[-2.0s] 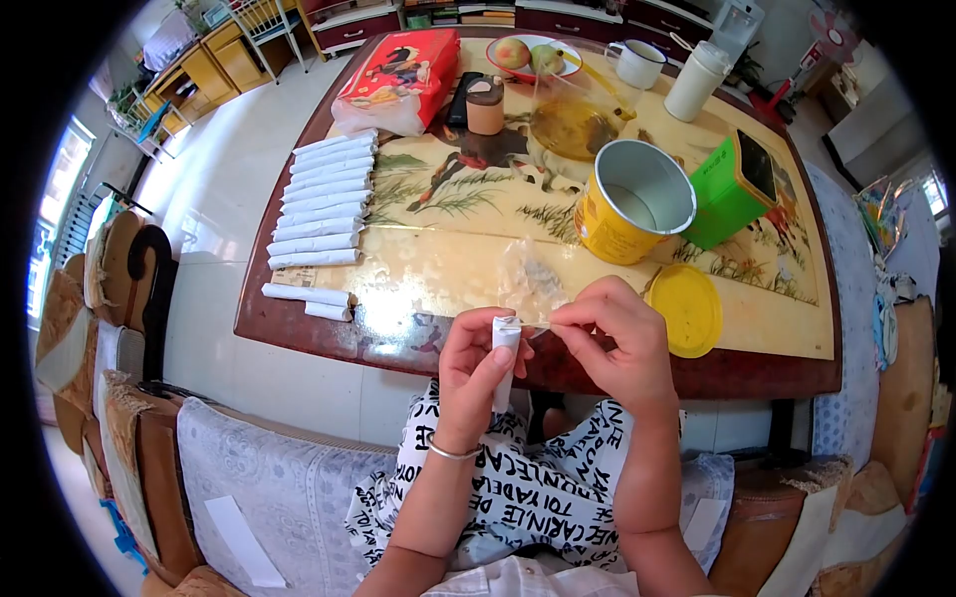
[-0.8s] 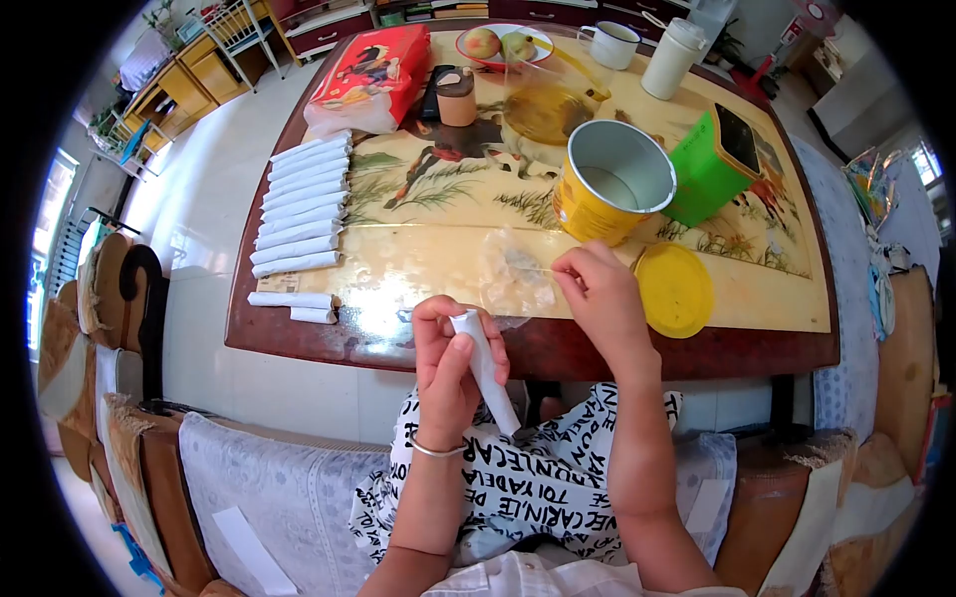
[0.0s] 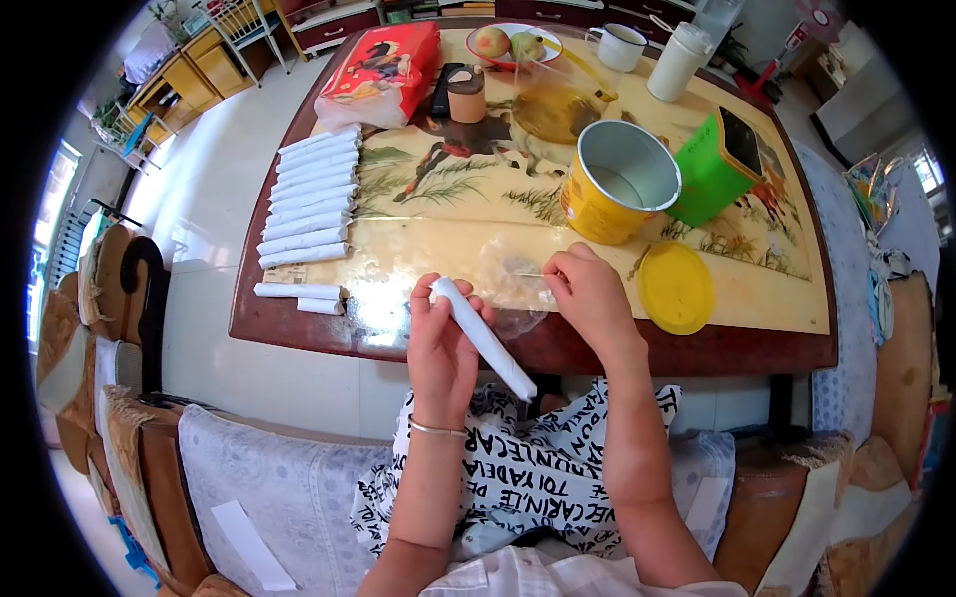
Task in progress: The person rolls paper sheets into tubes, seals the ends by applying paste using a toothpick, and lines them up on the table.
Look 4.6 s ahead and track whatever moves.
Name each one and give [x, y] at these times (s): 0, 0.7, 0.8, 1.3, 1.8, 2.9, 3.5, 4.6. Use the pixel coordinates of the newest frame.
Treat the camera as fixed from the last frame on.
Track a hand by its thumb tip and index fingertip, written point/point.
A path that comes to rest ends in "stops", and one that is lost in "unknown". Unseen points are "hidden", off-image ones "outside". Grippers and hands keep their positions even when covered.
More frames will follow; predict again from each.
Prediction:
white rolled paper tube: [484, 339] [435, 301] [429, 305] [424, 311] [503, 362] [449, 378] [499, 357] [496, 357]
wooden toothpick: [530, 275] [505, 294] [485, 294] [455, 274] [495, 281] [524, 277] [524, 264] [524, 273]
left hand: [437, 296]/[432, 273] [388, 278]/[396, 264] [395, 276]/[405, 257] [395, 284]/[407, 253] [483, 360]/[496, 318] [399, 343]/[432, 351] [441, 302]/[481, 307] [434, 304]/[474, 306]
right hand: [552, 275]/[555, 276] [519, 307]/[518, 293] [499, 316]/[495, 300] [434, 357]/[441, 328] [510, 378]/[492, 349] [538, 296]/[545, 294] [544, 272]/[550, 269] [545, 275]/[551, 271]

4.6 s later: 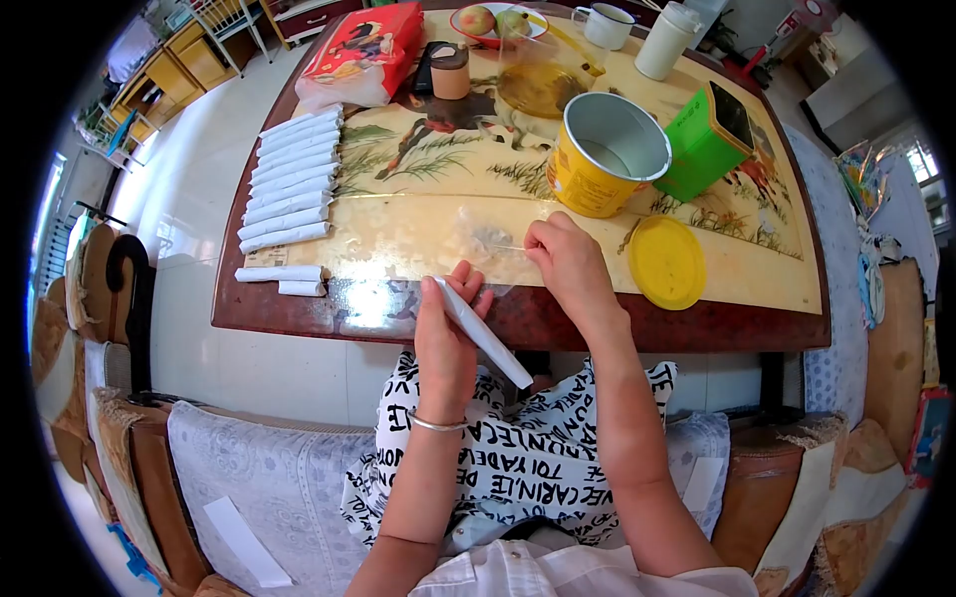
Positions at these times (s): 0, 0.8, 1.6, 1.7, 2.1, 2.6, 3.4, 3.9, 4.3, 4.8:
white rolled paper tube: [484, 334] [484, 336] [482, 336] [482, 336] [483, 334] [482, 335] [482, 335] [481, 334] [470, 336] [453, 322]
wooden toothpick: [511, 248] [518, 261] [523, 244] [507, 245] [512, 239] [520, 233] [510, 231] [516, 230] [507, 233] [494, 298]
left hand: [418, 280]/[459, 282] [420, 280]/[460, 283] [420, 279]/[459, 284] [421, 277]/[459, 284] [423, 278]/[461, 285] [422, 276]/[461, 283] [422, 277]/[461, 283] [422, 277]/[459, 282] [444, 280]/[474, 284] [475, 326]/[454, 296]
right hand: [533, 249]/[539, 245] [538, 256]/[543, 251] [544, 244]/[550, 240] [529, 251]/[535, 247] [532, 242]/[538, 242] [537, 233]/[544, 231] [531, 236]/[538, 234] [540, 224]/[544, 224] [531, 237]/[536, 232] [532, 296]/[535, 285]

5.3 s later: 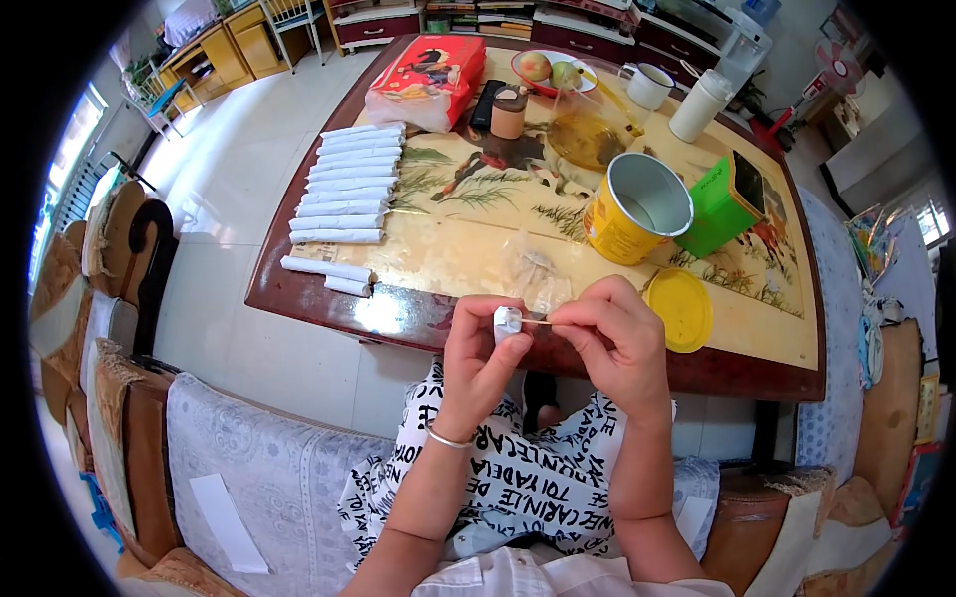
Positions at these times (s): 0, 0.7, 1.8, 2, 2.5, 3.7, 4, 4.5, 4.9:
wooden toothpick: [533, 321] [550, 321] [554, 315] [542, 317] [541, 310] [539, 310] [535, 316] [523, 313] [533, 309]
left hand: [524, 338]/[511, 306] [535, 339]/[524, 306] [534, 338]/[533, 305] [526, 333]/[532, 300] [520, 320]/[533, 291] [527, 320]/[517, 293] [528, 326]/[512, 293] [522, 319]/[493, 296] [532, 325]/[518, 296]
right hand: [562, 326]/[565, 316] [581, 329]/[584, 316] [584, 320]/[586, 311] [575, 325]/[577, 317] [566, 326]/[569, 317] [573, 323]/[575, 315] [566, 325]/[572, 316] [556, 331]/[561, 322] [562, 327]/[566, 315]

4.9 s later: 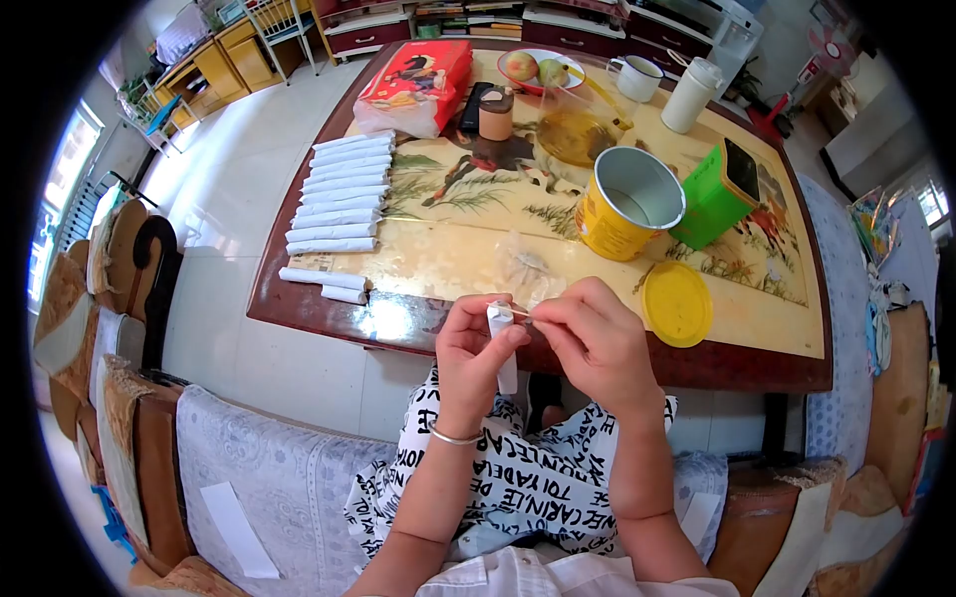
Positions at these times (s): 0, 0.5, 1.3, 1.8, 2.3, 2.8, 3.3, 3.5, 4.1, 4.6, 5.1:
white rolled paper tube: [503, 345] [503, 349] [496, 366] [486, 350] [488, 340] [494, 334] [499, 348] [499, 345] [503, 340] [507, 345] [505, 351]
wooden toothpick: [515, 310] [517, 316] [536, 271] [504, 315] [487, 310] [498, 317] [510, 319] [495, 322] stops
left hand: [518, 325]/[503, 297] [514, 328]/[511, 298] [499, 324]/[492, 310] [496, 319]/[476, 294] [504, 327]/[479, 302] [509, 335]/[486, 310] [510, 336]/[496, 310] [505, 333]/[501, 306] [508, 333]/[509, 301] stops
right hand: [546, 327]/[549, 315] [556, 337]/[547, 324] [550, 293]/[551, 282] [528, 311]/[514, 293] [524, 315]/[515, 304] [529, 334]/[524, 323] [538, 327]/[535, 313] stops

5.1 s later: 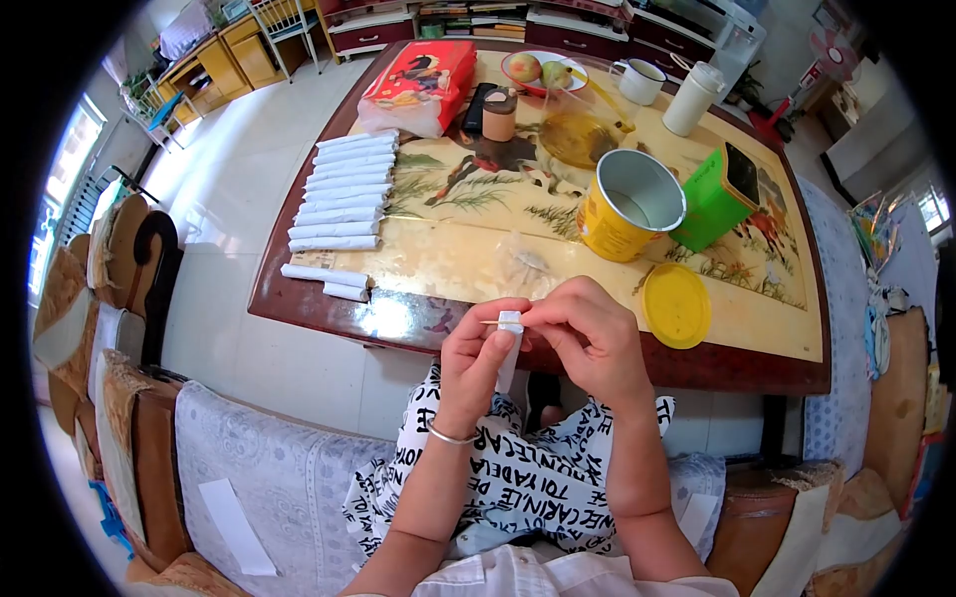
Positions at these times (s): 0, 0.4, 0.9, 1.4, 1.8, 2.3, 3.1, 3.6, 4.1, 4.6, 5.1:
white rolled paper tube: [508, 349] [510, 330] [500, 318] [298, 283] [321, 273] [339, 265] stops
white rolled paper tube: [333, 230] [333, 230] [333, 230] [333, 230] [333, 230] [338, 240] [472, 267] [492, 338] stops
wooden toothpick: [502, 322] [503, 320] [518, 309] [542, 268] [519, 262] [559, 238] [547, 267] [546, 265] [547, 278] [552, 285] [549, 286]
clear plastic wrap with paste: [526, 266] [526, 266] [526, 266] [526, 266] [526, 266] [526, 266] [526, 266] [526, 266] [526, 266] [526, 266] [536, 287]
left hand: [510, 332]/[519, 302] [515, 330]/[515, 297] [512, 328]/[499, 289] [336, 270]/[335, 236] [367, 266]/[374, 234] [365, 244]/[366, 228] [438, 204]/[461, 195] [486, 270]/[495, 273] [488, 271]/[492, 274] [494, 270]/[495, 274] [496, 270]/[495, 275]
right hand: [543, 324]/[539, 316] [547, 323]/[537, 312] [557, 323]/[546, 313] [564, 279]/[566, 271] [541, 273]/[543, 266] [578, 254]/[579, 241] [567, 278]/[568, 272] [561, 272]/[564, 273] [568, 281]/[569, 279] stops

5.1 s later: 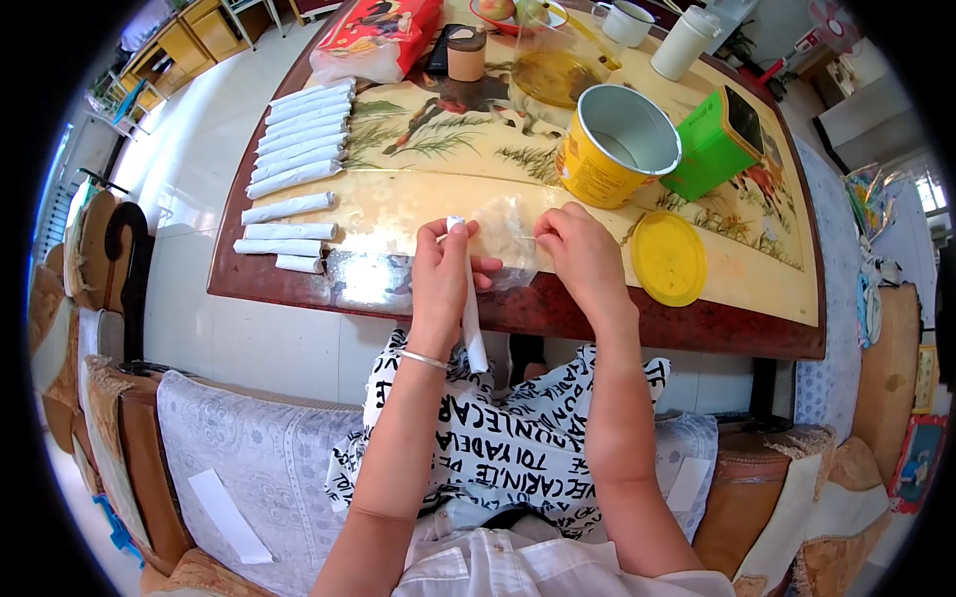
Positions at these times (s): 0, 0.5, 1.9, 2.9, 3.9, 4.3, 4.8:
wooden toothpick: [524, 237] [525, 245] [518, 255] [507, 245] [506, 242] [505, 243] [517, 244]
clear plastic wrap with paste: [508, 239] [506, 251] [512, 258] stops
left hand: [461, 221]/[462, 227] [460, 223]/[462, 227] [476, 274]/[476, 235] [477, 273]/[483, 232] [486, 271]/[489, 231] stops
right hand: [545, 238]/[548, 237] [546, 243]/[551, 242] [548, 261]/[555, 246] [546, 261]/[542, 240] [545, 268]/[543, 242] [554, 269]/[550, 250] [560, 264]/[558, 248]

